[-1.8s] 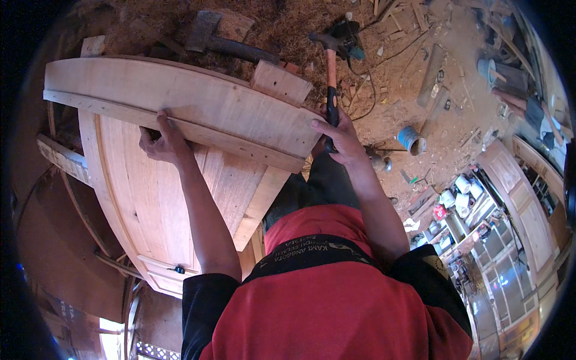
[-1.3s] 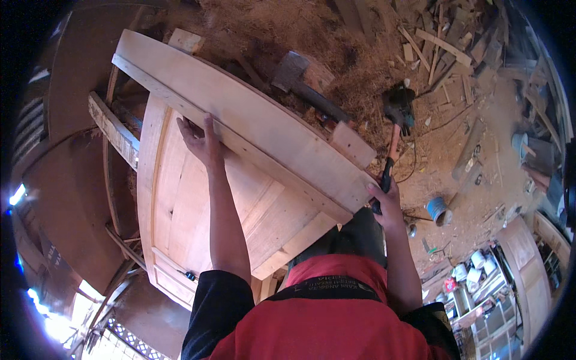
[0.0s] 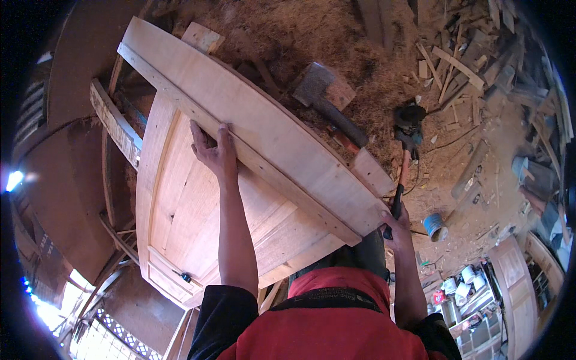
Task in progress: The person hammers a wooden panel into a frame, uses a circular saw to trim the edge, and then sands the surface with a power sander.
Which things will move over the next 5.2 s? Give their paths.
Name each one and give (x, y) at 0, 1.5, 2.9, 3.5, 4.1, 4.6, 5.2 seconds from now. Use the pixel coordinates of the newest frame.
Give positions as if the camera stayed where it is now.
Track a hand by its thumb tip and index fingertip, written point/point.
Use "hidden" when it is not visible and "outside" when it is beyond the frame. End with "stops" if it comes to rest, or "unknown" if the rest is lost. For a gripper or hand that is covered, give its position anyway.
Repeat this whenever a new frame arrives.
claw hammer with orange and black handle: (402, 178) (396, 223) (294, 88) (214, 35) (206, 37) (187, 82) (169, 82)
wooden L-shaped saw guide: (248, 135) (277, 160) (266, 149) (254, 136) (242, 125) (254, 126) (254, 127)
left hand: (223, 125)/(195, 121) (274, 107)/(242, 85) (276, 108)/(240, 87) unknown
right hand: (384, 212)/(391, 202) (383, 245)/(394, 239) (334, 138)/(342, 125) (216, 42)/(221, 61) (210, 46)/(220, 57) (221, 98)/(223, 79) (201, 94)/(203, 78)

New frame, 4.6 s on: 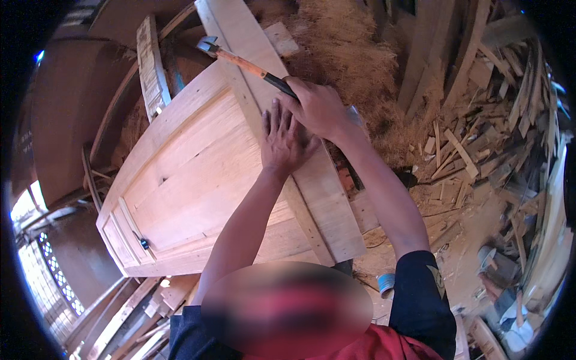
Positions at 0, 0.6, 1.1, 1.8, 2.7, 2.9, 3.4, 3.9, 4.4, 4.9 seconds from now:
claw hammer with orange and black handle: (254, 69) (242, 60) (243, 69) (205, 186) stops
wooden L-shaped saw guide: (290, 135) (290, 136) (293, 135) (300, 151) (310, 194) stops
blue circular saw: (405, 176) (405, 176) (405, 176) (405, 176) (405, 176) (405, 176) (405, 176) (405, 176) (405, 176) (415, 206)
dark-handled hatchet: (345, 126) (345, 126) (345, 126) (345, 126) (345, 126) (333, 140) (357, 231) (371, 274) (378, 271) (378, 271)
left hand: (318, 137)/(297, 103) (321, 135)/(301, 102) (319, 137)/(301, 104) (311, 131)/(296, 100) (274, 114)/(268, 90) (279, 112)/(274, 89) (299, 93)/(297, 73) (311, 112)/(308, 91) (275, 137)/(269, 116) (278, 142)/(264, 126)
right hand: (282, 99)/(289, 85) (271, 88)/(277, 76) (258, 89)/(270, 84) (427, 169)/(425, 165) (346, 170)/(329, 173) (344, 174)/(337, 170) (355, 237)/(355, 243) (366, 287)/(370, 289) (368, 194)/(370, 189) (412, 204)/(417, 193)

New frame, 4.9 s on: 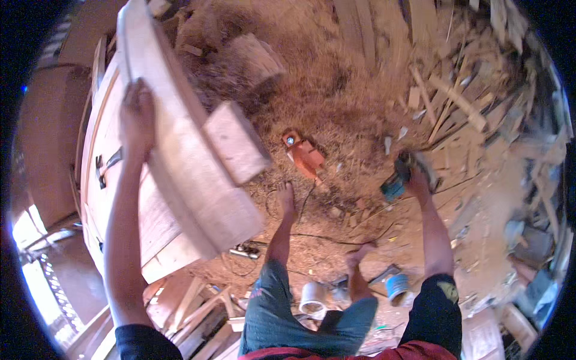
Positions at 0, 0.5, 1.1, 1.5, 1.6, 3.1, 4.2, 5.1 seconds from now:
blue circular saw: (409, 176) (352, 330) (247, 296) (239, 297) (237, 294) (196, 222) (171, 162) (156, 77)
left hand: (142, 90)/(138, 82) (161, 149)/(143, 125) (182, 247)/(169, 224) (180, 247)/(168, 224) (180, 248)/(168, 224) (184, 246)/(170, 225) (185, 246)/(170, 224) (188, 252)/(175, 227)
right hand: (406, 175)/(408, 158) (356, 348)/(366, 338) (257, 327)/(265, 303) (243, 327)/(249, 301) (243, 326)/(249, 298) (198, 260)/(203, 226) (161, 202)/(180, 164) (137, 102)/(161, 92)

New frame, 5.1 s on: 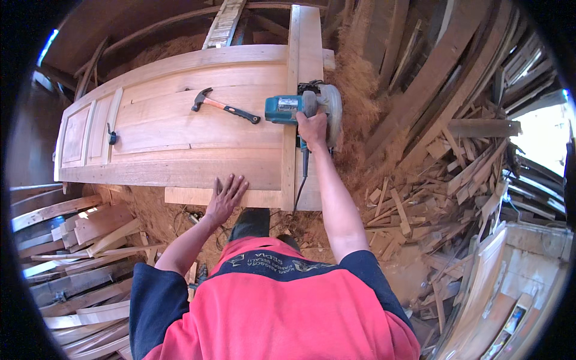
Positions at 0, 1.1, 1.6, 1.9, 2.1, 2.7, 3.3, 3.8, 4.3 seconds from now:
blue circular saw: (306, 108) (307, 68) (307, 61) (307, 57) (307, 54) (307, 51) (308, 41) (317, 61) (360, 286)
right hand: (295, 113)/(302, 118) (304, 64)/(305, 74) (302, 58)/(305, 65) (301, 53)/(304, 60) (301, 51)/(304, 58) (299, 44)/(304, 46) (296, 32)/(300, 34) (300, 78)/(315, 68) (351, 289)/(359, 290)

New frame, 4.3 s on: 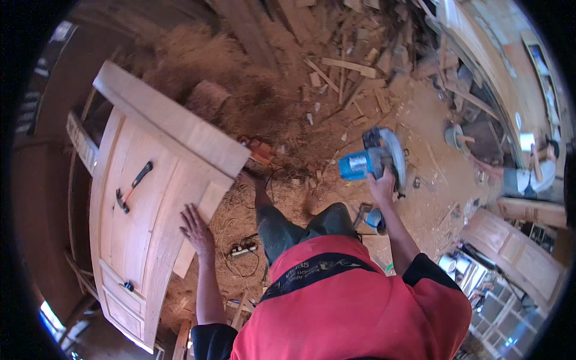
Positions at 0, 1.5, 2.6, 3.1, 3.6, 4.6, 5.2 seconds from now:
wooden L-shaped saw guide: (171, 121) (185, 155) (159, 105) (98, 205) (158, 351) outside outside
blue circular saw: (375, 160) (314, 131) stops
left hand: (202, 227)/(191, 206) (198, 241)/(182, 224) (205, 230)/(188, 218) (245, 260)/(221, 266) (223, 324)/(221, 345) outside outside
right hand: (368, 172)/(378, 165) (298, 183)/(298, 177) (191, 176)/(194, 155) (233, 267)/(205, 225) outside (199, 342)/(195, 339) (200, 342)/(195, 338)

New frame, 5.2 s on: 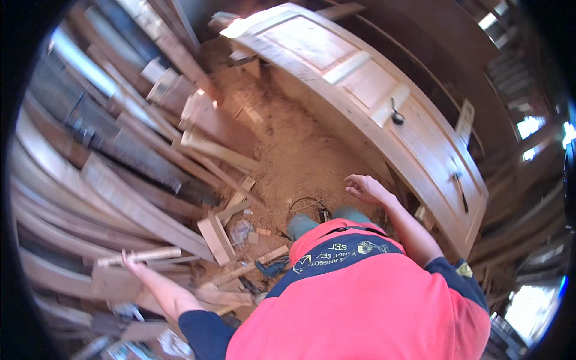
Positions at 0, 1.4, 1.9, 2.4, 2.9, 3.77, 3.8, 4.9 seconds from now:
claw hammer with orange and black handle: (460, 190) (456, 193) (440, 192) (431, 190) (348, 227) (284, 247) (284, 247) hidden
black tape measure: (398, 118) (398, 118) (391, 120) (422, 181) (362, 206) (265, 229) (265, 228) hidden
left hand: (119, 248)/(122, 249) (346, 144)/(340, 136) (385, 127)/(389, 115) (419, 174)/(406, 184) (358, 206)/(358, 215) (372, 163)/(374, 166) (371, 164)/(374, 167) (457, 244)/(458, 242)
right hand: (350, 188)/(348, 180) (456, 208)/(461, 204) (431, 200)/(431, 203) (417, 174)/(415, 189) (360, 211)/(357, 211) (267, 243)/(264, 239) (265, 245)/(262, 241) (375, 292)/(373, 293)

